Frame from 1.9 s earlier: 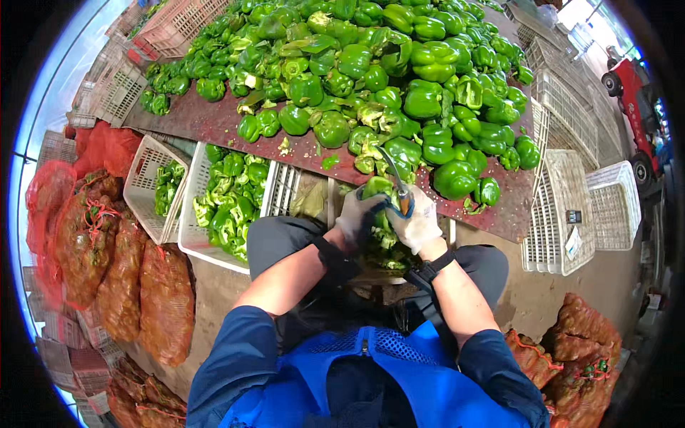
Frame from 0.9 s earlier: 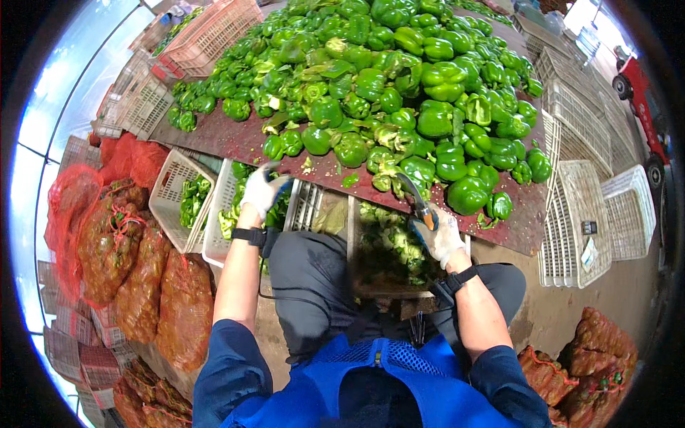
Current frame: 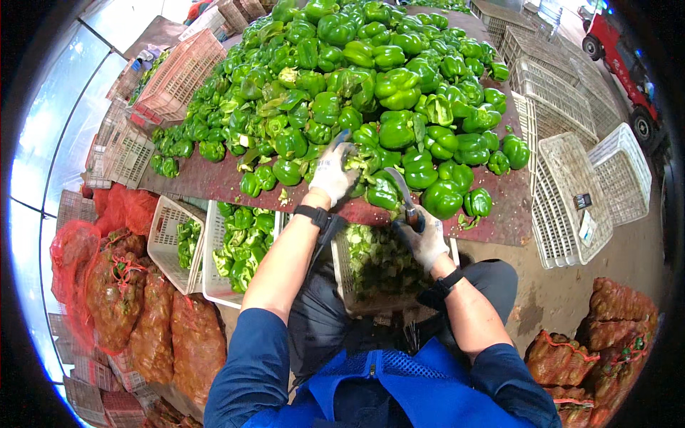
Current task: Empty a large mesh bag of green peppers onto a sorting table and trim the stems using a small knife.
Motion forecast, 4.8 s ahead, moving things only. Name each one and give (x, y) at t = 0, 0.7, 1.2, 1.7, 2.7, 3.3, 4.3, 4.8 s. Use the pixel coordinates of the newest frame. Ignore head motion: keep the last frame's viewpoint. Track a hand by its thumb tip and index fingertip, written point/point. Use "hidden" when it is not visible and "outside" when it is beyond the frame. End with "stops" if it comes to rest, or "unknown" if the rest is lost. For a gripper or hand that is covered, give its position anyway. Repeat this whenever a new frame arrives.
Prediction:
small curved knife: (406, 198) (406, 192) (409, 187) (397, 205) (397, 212) (393, 213) (414, 198) (385, 223)
broken pale green pepper: (362, 164) (360, 158) (375, 200) (377, 221) (372, 253) (371, 253) (320, 234) hidden
left hand: (357, 170)/(352, 145) (353, 159)/(346, 145) (365, 209)/(362, 187) (373, 233)/(375, 206) (366, 236)/(383, 233) (369, 239)/(380, 235) (310, 233)/(313, 225) (212, 232)/(217, 231)
right hand: (399, 225)/(403, 212) (399, 218)/(405, 206) (395, 216)/(411, 185) (394, 234)/(396, 206) (388, 249)/(392, 236) (386, 247)/(387, 232) (401, 231)/(404, 214) (391, 247)/(398, 231)

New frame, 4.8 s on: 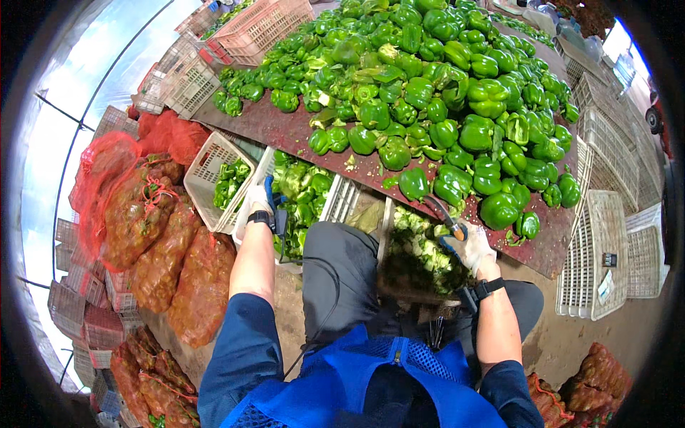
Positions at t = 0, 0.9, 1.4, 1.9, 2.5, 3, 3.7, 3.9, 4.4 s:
small curved knife: (445, 216) (442, 205) (436, 208) (455, 196) (481, 192) (482, 191) (460, 195) (458, 197) (470, 191)
small green bell pepper: (414, 184) (422, 191) (425, 196) (427, 193) (442, 208) (450, 207) (443, 214) (437, 210) (443, 216)
left hand: (267, 175)/(271, 177) (422, 203)/(411, 178) (424, 208)/(418, 185) (425, 199)/(418, 182) (450, 210)/(452, 196) (440, 213)/(446, 203) (436, 229)/(448, 199) (434, 228)/(436, 192) (451, 236)/(445, 199)
right hand: (444, 240)/(454, 227) (441, 220)/(445, 218) (434, 216)/(436, 216) (443, 217)/(449, 204) (455, 220)/(455, 206) (455, 221)/(457, 205) (455, 222)/(453, 215) (446, 226)/(451, 213) (455, 222)/(457, 214)

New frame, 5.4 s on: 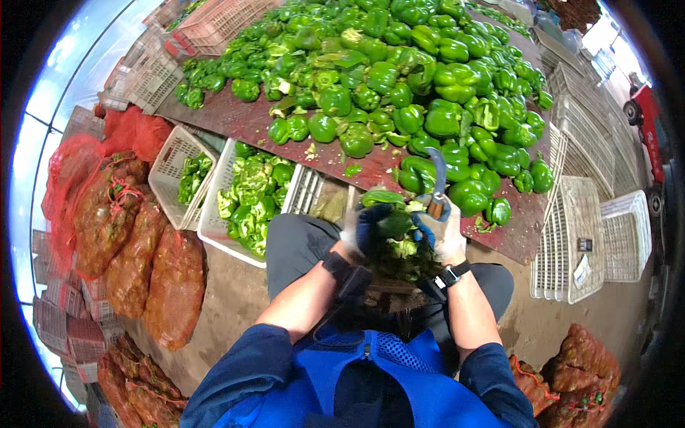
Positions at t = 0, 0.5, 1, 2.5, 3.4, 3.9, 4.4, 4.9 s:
small curved knife: (439, 182) (428, 191) (413, 217) (456, 195) (434, 187) (417, 206) (431, 191) (435, 186)
small green bell pepper: (387, 212) (262, 166) hidden hidden hidden hidden hidden hidden
large green bell pepper: (417, 174) (417, 174) (417, 174) (409, 179) (403, 181) (399, 179) (403, 180) (410, 191)
left hand: (378, 205)/(399, 203) (258, 161)/(260, 152) (283, 181)/(262, 165) (402, 196)/(405, 163) (400, 192)/(394, 163) (399, 195)/(390, 165) (395, 181)/(391, 165) (403, 195)/(408, 175)
right hand: (416, 213)/(421, 204) (410, 221)/(420, 206) (409, 242)/(419, 229) (444, 212)/(441, 210) (425, 207)/(432, 197) (414, 219)/(418, 207) (426, 202)/(426, 198) (417, 209)/(427, 199)

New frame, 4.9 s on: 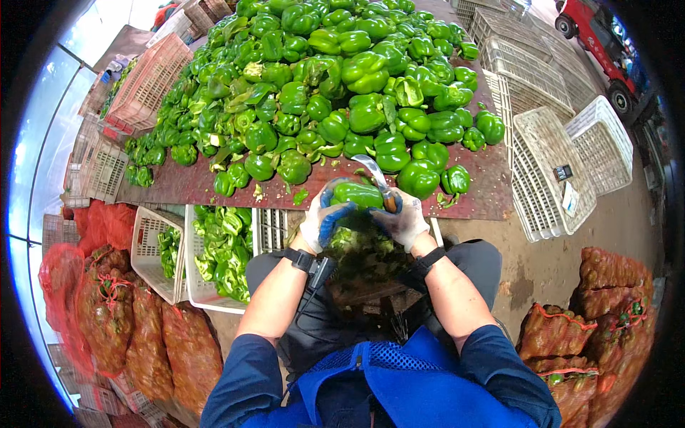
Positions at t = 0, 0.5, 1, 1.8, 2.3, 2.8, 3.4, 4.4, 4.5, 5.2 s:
small curved knife: (380, 182) (380, 178) (380, 179) (400, 177) (406, 165) (392, 173) (394, 178) (390, 179) (388, 180) (381, 187)
large green bell pepper: (356, 197) (355, 202) (356, 207) (345, 220) (246, 217) hidden hidden hidden hidden hidden
pale pepper core: hidden hidden hidden hidden (375, 204) (370, 207) (364, 205) (357, 211) (356, 212) (357, 223)
left hand: (350, 204)/(349, 183) (346, 213)/(351, 188) (352, 215)/(360, 198) (333, 205)/(357, 194) (238, 212)/(243, 196) (237, 226)/(233, 214) (370, 213)/(361, 190) (358, 223)/(371, 204) (362, 224)/(374, 202) (350, 226)/(364, 214)
right hand: (371, 211)/(377, 198) (374, 203)/(376, 190) (371, 216)/(376, 193) (381, 219)/(382, 196) (386, 201)/(387, 189) (377, 206)/(377, 197) (382, 216)/(379, 197) (379, 220)/(375, 202) (377, 222)/(373, 201) (376, 227)/(368, 211)

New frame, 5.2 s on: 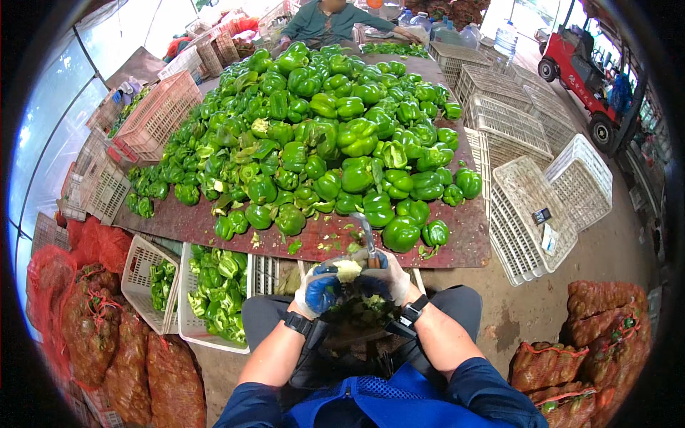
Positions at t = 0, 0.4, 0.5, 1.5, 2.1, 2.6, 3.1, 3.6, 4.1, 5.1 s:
small curved knife: (368, 240) (362, 247) (362, 250) (369, 262) (375, 251) (367, 251) (365, 258) stops
pale pepper core: (346, 271) (356, 282) (356, 284) hidden hidden hidden hidden hidden hidden hidden
left hand: (340, 273)/(352, 263) (344, 279)/(351, 271) (346, 284)/(351, 275) (250, 256)/(242, 245) (364, 269)/(365, 246) (304, 253)/(306, 236) (202, 292)/(190, 276) (271, 257)/(269, 242) (305, 256)/(309, 243) (326, 256)/(324, 241)
right hand: (362, 275)/(356, 261) (367, 282)/(358, 270) (366, 283)/(359, 272) (379, 287)/(382, 270) (379, 276)/(382, 264) (372, 276)/(379, 266) (374, 281)/(380, 271) (371, 280)/(374, 268) stops

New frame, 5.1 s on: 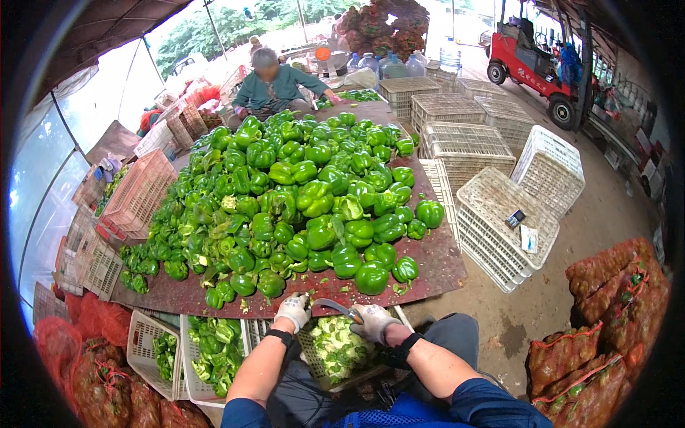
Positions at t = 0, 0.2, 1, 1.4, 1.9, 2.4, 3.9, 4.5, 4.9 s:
small curved knife: (340, 309) (337, 310) (340, 309) (341, 311) (341, 309) (340, 311) (335, 296) (333, 294) (339, 309)
round green bell pepper: (271, 284) (271, 284) (271, 284) (271, 284) (271, 284) (270, 289) (300, 293) (318, 300) (317, 301)
left hand: (309, 310)/(306, 298) (308, 313)/(304, 299) (309, 311)/(314, 301) (314, 309)/(313, 293) (315, 314)/(318, 306) (282, 301)/(278, 295) (303, 306)/(284, 280) (315, 317)/(310, 291) (317, 316)/(309, 292)
right hand: (353, 326)/(355, 317) (352, 327)/(353, 316) (353, 327)/(355, 316) (354, 328)/(355, 316) (355, 329)/(357, 314) (353, 329)/(353, 312) (343, 315)/(347, 302) (339, 311)/(344, 302) (339, 319)/(344, 310)

